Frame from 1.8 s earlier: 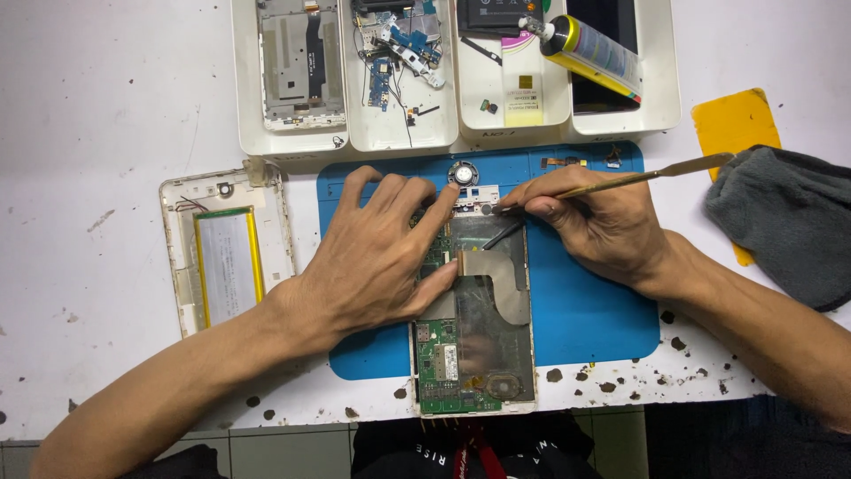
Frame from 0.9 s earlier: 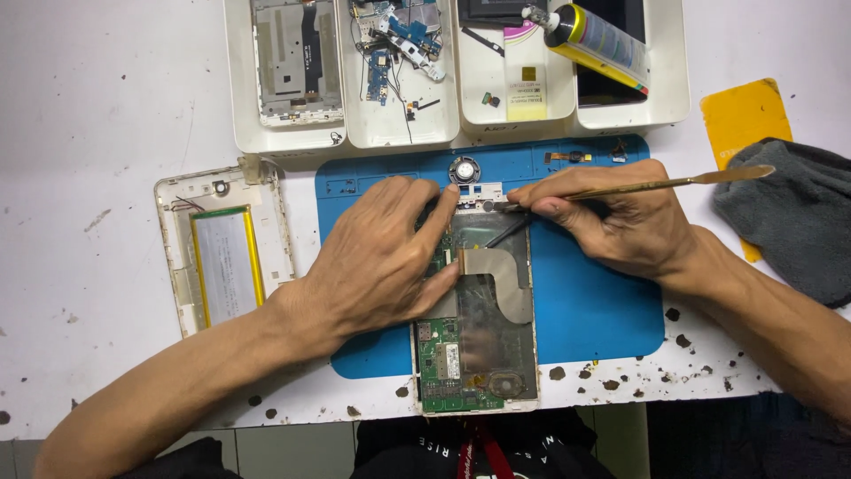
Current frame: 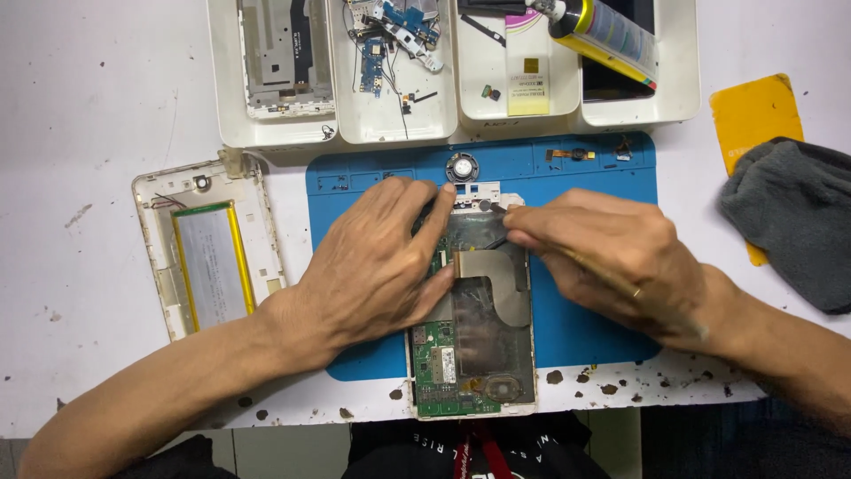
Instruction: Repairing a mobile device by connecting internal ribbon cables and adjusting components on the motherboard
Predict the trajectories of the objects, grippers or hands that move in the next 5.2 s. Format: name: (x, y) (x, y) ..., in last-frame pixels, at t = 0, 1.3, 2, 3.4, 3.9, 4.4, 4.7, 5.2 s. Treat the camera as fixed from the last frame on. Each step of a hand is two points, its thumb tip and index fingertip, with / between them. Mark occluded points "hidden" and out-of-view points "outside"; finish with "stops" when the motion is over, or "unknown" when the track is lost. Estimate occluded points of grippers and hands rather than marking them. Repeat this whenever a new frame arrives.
long brass pry tool: (609, 277) (641, 170) (667, 238) (697, 272) stops
small black screwdriver: (491, 245) (491, 245) (491, 245) (491, 245) (505, 248) (465, 327) (372, 308) (370, 308)
left hand: (455, 265)/(451, 189) (455, 261)/(448, 187) (451, 261)/(446, 196) (369, 215)/(364, 185) (395, 253)/(403, 197) (428, 357)/(415, 314) (386, 319)/(374, 283) (387, 286)/(366, 246)
right hand: (515, 238)/(508, 223) (546, 187)/(523, 184) (668, 259)/(660, 226) (640, 307)/(657, 266) (528, 248)/(512, 227) (482, 358)/(488, 348) (459, 357)/(473, 310) (475, 303)/(500, 254)

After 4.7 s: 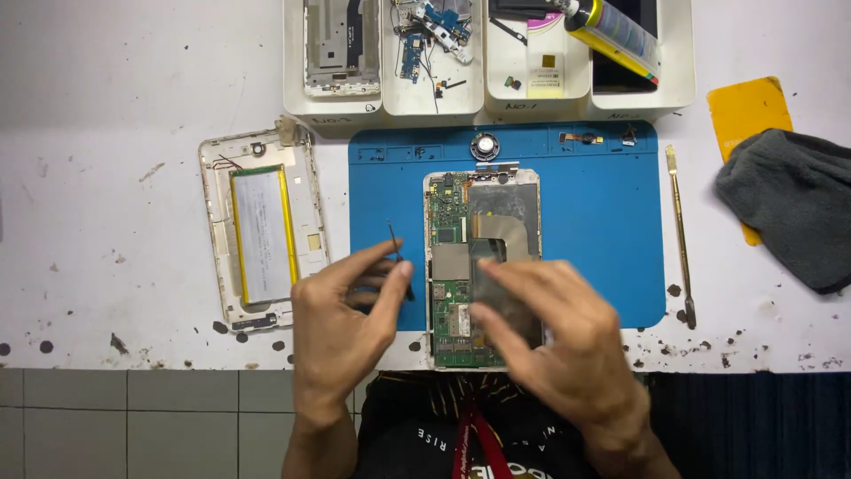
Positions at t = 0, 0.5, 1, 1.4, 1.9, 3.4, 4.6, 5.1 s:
opened tablet with green motherboard: (484, 269) (484, 269) (483, 271) (505, 277) (526, 296) (512, 288) (494, 312) (489, 311)
small black screwdriver: (400, 262) (398, 254) (396, 247) stops
left hand: (412, 272)/(402, 243) (413, 246)/(397, 211) (456, 280)/(391, 206) (449, 294)/(390, 210) (561, 279)/(525, 182) (513, 265)/(507, 191) (474, 239)/(465, 181) (462, 235)/(454, 181)
right hand: (475, 310)/(489, 265) (491, 264)/(514, 222) (526, 259)/(557, 199) (540, 247)/(538, 228) (555, 268)/(559, 236) (580, 303)/(576, 213) (552, 273)/(535, 206) (544, 264)/(530, 203)

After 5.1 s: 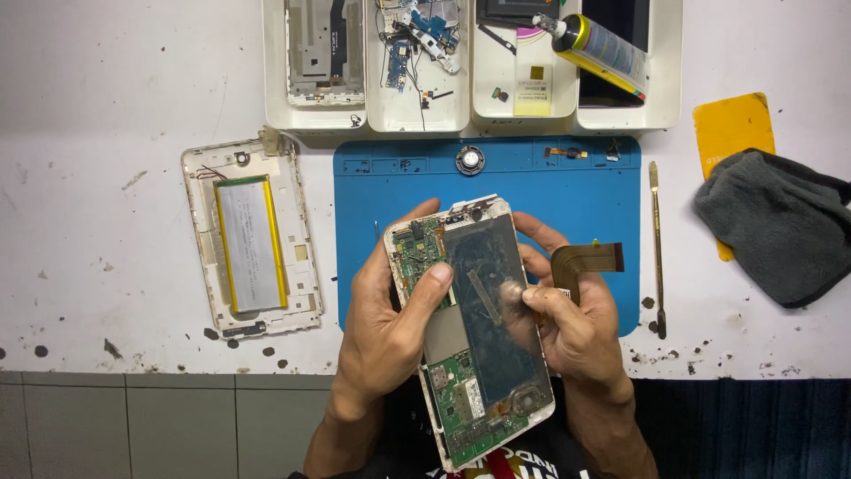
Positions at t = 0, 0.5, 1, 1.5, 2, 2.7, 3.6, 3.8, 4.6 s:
opened tablet with green motherboard: (469, 330) (469, 315) (483, 286) stops
long brass pry tool: (657, 250) (657, 250) (657, 250) (657, 250) (657, 250) (657, 250) (743, 133) (611, 139) (562, 151)
left hand: (443, 265)/(437, 204) (442, 258)/(437, 200) (446, 276)/(414, 202) (448, 274)/(412, 212) (449, 275)/(429, 230) (381, 260)/(367, 247) (483, 325)/(479, 303) (494, 358)/(489, 308) (498, 364)/(490, 311)
right hand: (524, 283)/(514, 218) (528, 281)/(527, 215) (536, 271)/(552, 204) (549, 249)/(557, 217) (543, 258)/(554, 224) (670, 248)/(692, 237) (640, 197)/(634, 188) (545, 187)/(553, 165) (516, 194)/(511, 166)

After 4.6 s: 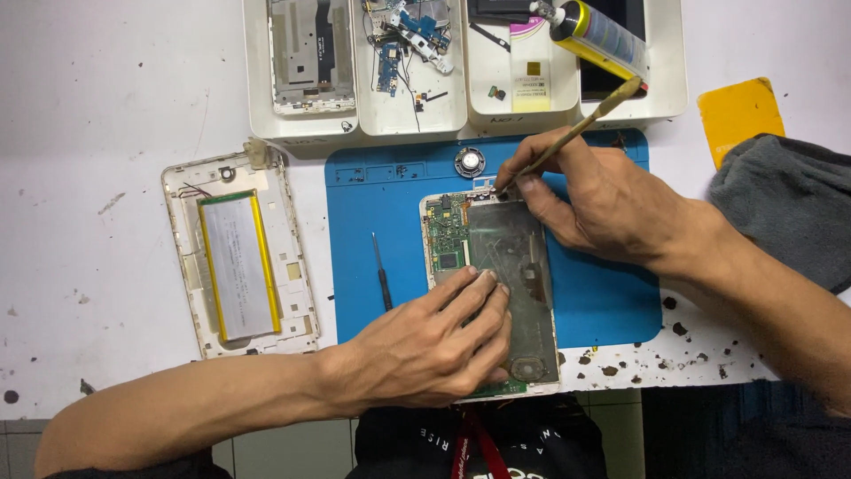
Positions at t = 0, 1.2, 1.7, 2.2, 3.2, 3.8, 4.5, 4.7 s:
long brass pry tool: (569, 137) (465, 117) (471, 114) (487, 101) (615, 85) (624, 114) (618, 125) (625, 120)
left hand: (516, 376)/(502, 317) (506, 370)/(514, 305) stops
right hand: (520, 189)/(514, 159) (487, 181)/(480, 167) (485, 169)/(483, 167) (493, 158)/(490, 155) (518, 153)/(529, 139) (513, 178)/(523, 166) (512, 183)/(521, 169) (514, 176)/(525, 164)

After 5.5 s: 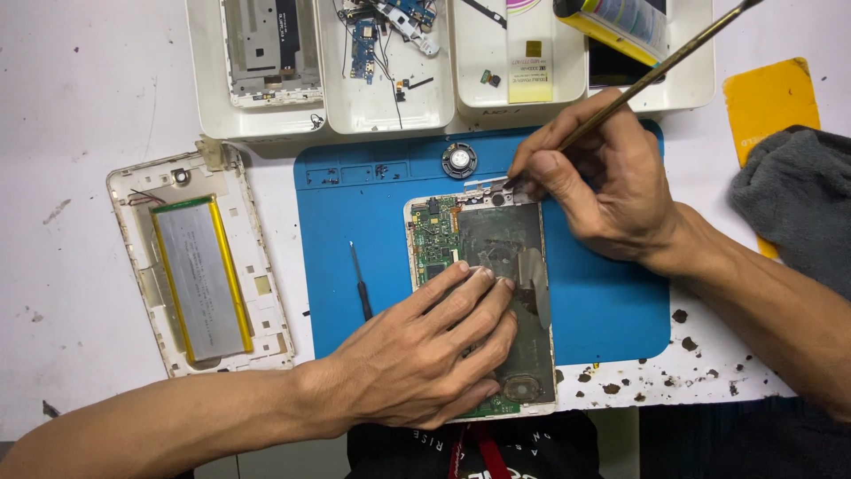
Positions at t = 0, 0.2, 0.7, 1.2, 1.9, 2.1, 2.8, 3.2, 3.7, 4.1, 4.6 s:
long brass pry tool: (638, 85) (679, 97) (678, 132) (676, 159) (679, 166) (679, 171) (652, 213) (632, 224) (624, 207) (671, 155) (674, 157)
left hand: (501, 389)/(513, 319) (500, 386)/(514, 318) (502, 387)/(513, 319) (501, 384)/(515, 317) (503, 385)/(516, 316) (503, 384)/(515, 317) (502, 387)/(515, 318) (502, 396)/(516, 324) (503, 397)/(517, 323) (502, 395)/(516, 321) (501, 369)/(513, 317)
right hand: (537, 159)/(553, 142) (549, 164)/(573, 146) (552, 184)/(567, 163) (536, 194)/(550, 181) (535, 199)/(547, 184) (533, 198)/(547, 186) (529, 208)/(536, 203) (528, 216)/(534, 209) (529, 212)/(535, 200) (553, 196)/(544, 151) (553, 196)/(541, 179)

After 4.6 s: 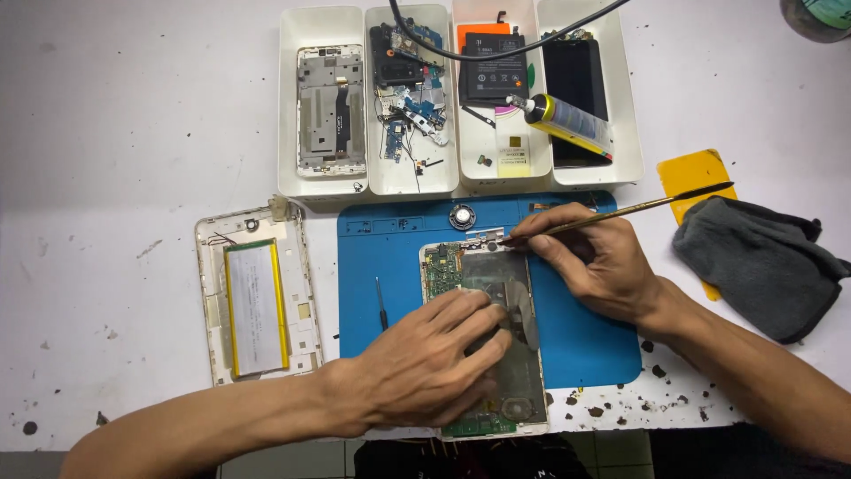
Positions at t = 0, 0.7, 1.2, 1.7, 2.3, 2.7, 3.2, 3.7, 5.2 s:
long brass pry tool: (617, 213) (603, 234) (603, 240) (588, 277) (601, 209) (593, 185) (587, 172) (612, 236) (606, 233)
left hand: (497, 383)/(505, 337) (493, 380)/(519, 324) stops
right hand: (533, 242)/(524, 229) (521, 245)/(517, 237) (520, 247)/(518, 239) (517, 255)/(508, 250) (518, 240)/(511, 232) (515, 232)/(509, 226) (523, 216)/(518, 213) (527, 246)/(515, 243) (522, 241)/(513, 242)

